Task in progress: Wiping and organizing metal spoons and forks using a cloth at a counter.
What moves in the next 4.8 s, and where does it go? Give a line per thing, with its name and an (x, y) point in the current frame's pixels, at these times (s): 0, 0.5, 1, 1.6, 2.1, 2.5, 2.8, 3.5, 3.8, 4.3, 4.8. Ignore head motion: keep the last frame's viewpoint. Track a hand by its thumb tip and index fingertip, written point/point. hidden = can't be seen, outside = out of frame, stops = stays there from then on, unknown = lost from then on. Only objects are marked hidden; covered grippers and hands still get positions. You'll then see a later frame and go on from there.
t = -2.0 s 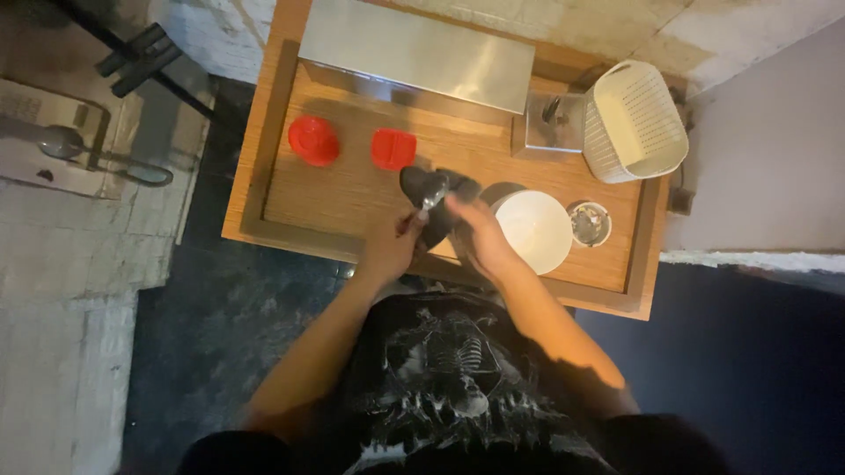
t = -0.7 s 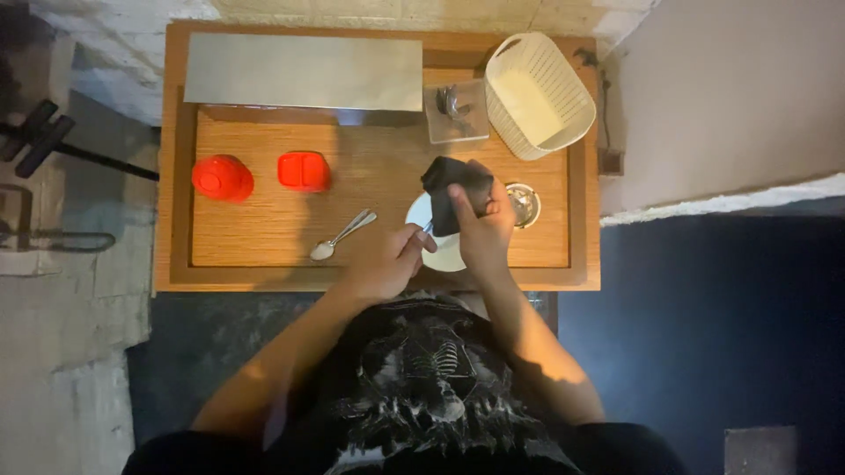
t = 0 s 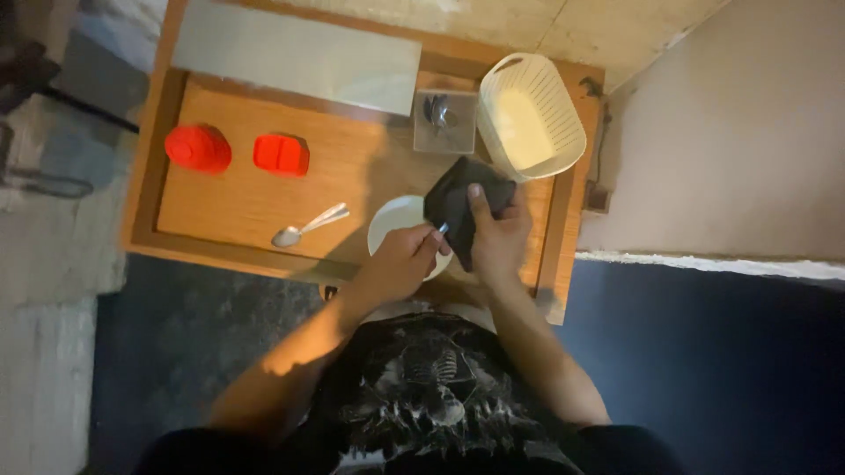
dark gray cloth: (462, 205) (444, 200) (458, 191) (453, 184) (447, 199) (450, 189) (403, 243) (344, 222) (320, 217) (328, 218) (360, 218)
metal spoon: (442, 230) hidden hidden hidden hidden (432, 234) (428, 260) (300, 214) (281, 198) (293, 200) (347, 197)
left hand: (439, 234)/(441, 254) (434, 231)/(437, 253) (435, 230)/(440, 248) (436, 227)/(442, 241) (438, 223)/(440, 242) (422, 215)/(416, 223) (380, 201)/(379, 187) (251, 206)/(243, 198) (243, 192)/(230, 181) (248, 180)/(241, 182) (316, 183)/(310, 175)
right hand: (471, 193)/(478, 179) (451, 197)/(458, 184) (464, 186)/(466, 183) (466, 177)/(462, 178) (452, 185)/(453, 181) (468, 166)/(461, 165) (384, 228)/(380, 190) (334, 232)/(335, 221) (305, 215)/(297, 194) (320, 219)/(325, 206) (350, 213)/(360, 202)

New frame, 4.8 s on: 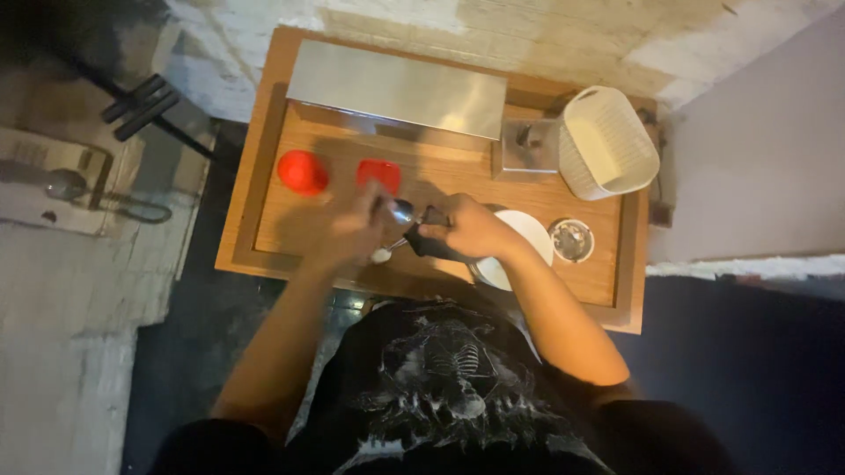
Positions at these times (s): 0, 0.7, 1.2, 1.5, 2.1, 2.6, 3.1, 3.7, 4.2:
dark gray cloth: (430, 237) (534, 211) (586, 219) (619, 203) (605, 210) (587, 201) (456, 258) (544, 324) (618, 473)
metal spoon: (420, 218) (541, 169) (581, 192) (517, 149) (497, 144) hidden hidden hidden hidden
metal spoon: (397, 230) (397, 230) (397, 230) (397, 230) (397, 230) (397, 230) (410, 269) (571, 308) outside
left hand: (386, 205)/(381, 198) (502, 221)/(490, 223) (541, 227)/(528, 228) (481, 150)/(478, 153) (485, 134)/(481, 117) (360, 226)/(340, 219) (386, 272)/(383, 265) (491, 258)/(491, 256) (592, 359)/(590, 360)
right hand: (423, 233)/(430, 223) (551, 202)/(548, 188) (594, 201)/(593, 187) (650, 185)/(630, 181) (632, 190)/(621, 185) (637, 184)/(619, 173) (447, 241)/(465, 218) (549, 323)/(562, 313) outside/(646, 474)

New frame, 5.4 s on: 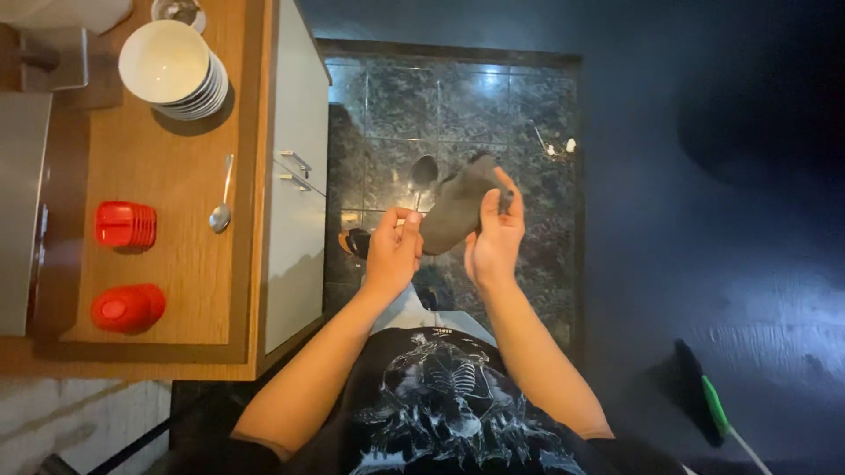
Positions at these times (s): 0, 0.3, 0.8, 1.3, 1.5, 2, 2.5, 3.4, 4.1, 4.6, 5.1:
dark gray cloth: (458, 205) (369, 192) (179, 175) (48, 214) outside outside outside outside outside outside outside
metal spoon: (419, 198) (350, 203) (189, 222) (63, 242) (5, 251) outside outside outside outside hidden hidden
metal spoon: (224, 194) (224, 194) (224, 194) (224, 194) (224, 194) (224, 194) (224, 194) (224, 194) (224, 194) (224, 194) (233, 242)
left hand: (416, 217)/(420, 223) (352, 215)/(357, 224) (196, 223)/(217, 234) (57, 253)/(83, 256) (13, 258)/(49, 261) outside outside outside outside (97, 290)/(92, 286) (172, 276)/(164, 266)
right hand: (487, 192)/(490, 171) (381, 181)/(393, 139) (163, 167)/(167, 131) (33, 200)/(38, 176) outside outside outside outside outside outside outside

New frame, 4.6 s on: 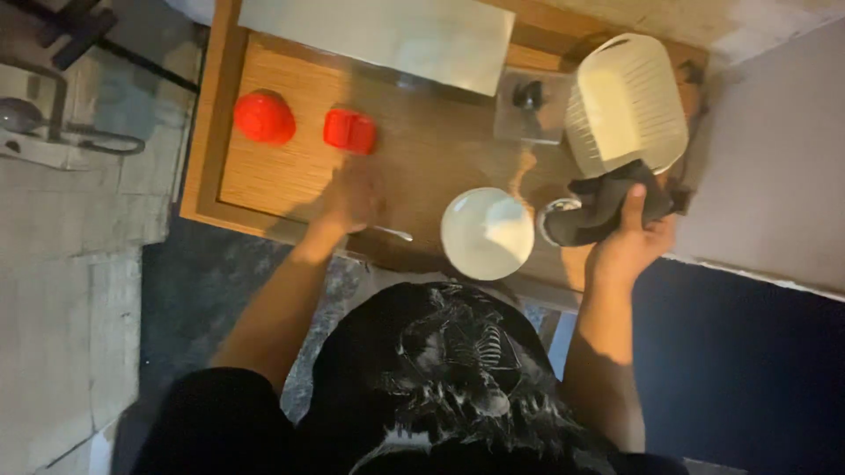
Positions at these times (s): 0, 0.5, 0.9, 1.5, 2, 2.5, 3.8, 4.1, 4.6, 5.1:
dark gray cloth: (605, 203) (492, 188) (518, 198) (496, 180) (372, 165) (376, 152) (358, 211) (372, 216) (432, 212) (523, 125)
metal spoon: (379, 230) (370, 227) (381, 220) (355, 134) (200, 116) (268, 128) (272, 224) (288, 231) (336, 179) (380, 89)
left hand: (380, 190)/(380, 181) (383, 222)/(389, 211) (395, 217)/(395, 207) (404, 157)/(411, 149) (323, 157)/(330, 150) (353, 167)/(348, 151) (299, 186)/(274, 166) (329, 199)/(323, 198) (361, 180)/(358, 179) (364, 128)/(359, 135)
right hand: (636, 181)/(644, 171) (511, 169)/(516, 164) (543, 182)/(547, 179) (516, 155)/(517, 155) (408, 127)/(385, 128) (387, 139)/(389, 134) (332, 203)/(334, 183) (351, 219)/(363, 203) (418, 214)/(424, 207) (517, 113)/(533, 105)

